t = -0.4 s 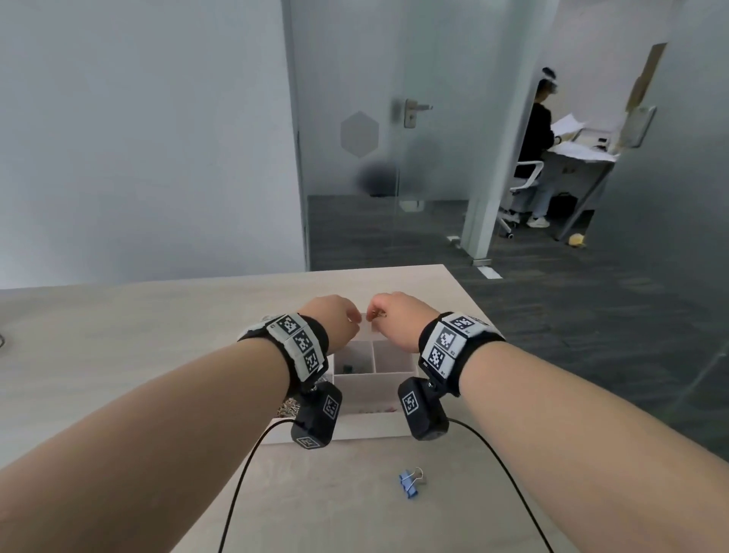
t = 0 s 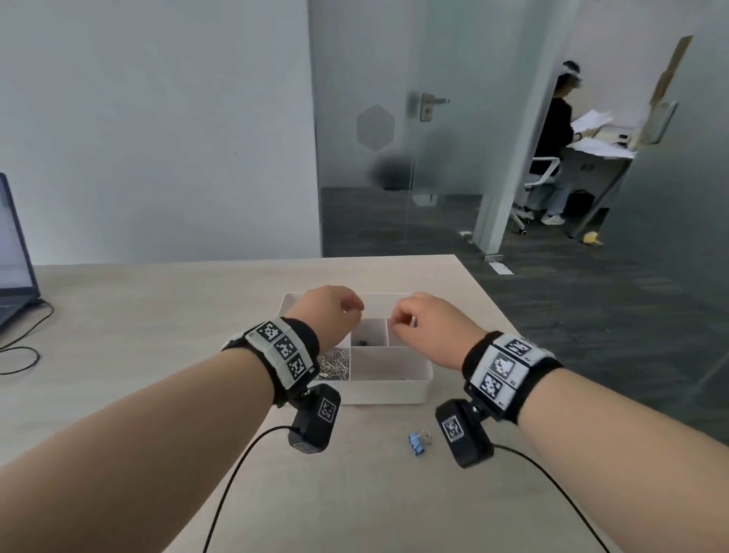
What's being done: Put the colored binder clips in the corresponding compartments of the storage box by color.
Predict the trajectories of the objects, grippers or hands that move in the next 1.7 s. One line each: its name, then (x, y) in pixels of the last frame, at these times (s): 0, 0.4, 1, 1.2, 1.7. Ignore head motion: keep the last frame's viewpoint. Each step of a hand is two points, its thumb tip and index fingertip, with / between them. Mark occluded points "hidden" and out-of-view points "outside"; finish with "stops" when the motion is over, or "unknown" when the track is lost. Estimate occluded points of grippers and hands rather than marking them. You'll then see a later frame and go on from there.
white compartmented storage box: (358, 350) (358, 350) (358, 350) (350, 349) (366, 366)
left hand: (356, 307)/(366, 308) (353, 347)/(366, 351) (275, 358)/(270, 346) (275, 362)/(270, 348) (288, 399)/(312, 375)
right hand: (396, 324)/(392, 328) (419, 444)/(406, 439) (420, 336)/(410, 325) (423, 360)/(421, 345) (455, 385)/(435, 384)

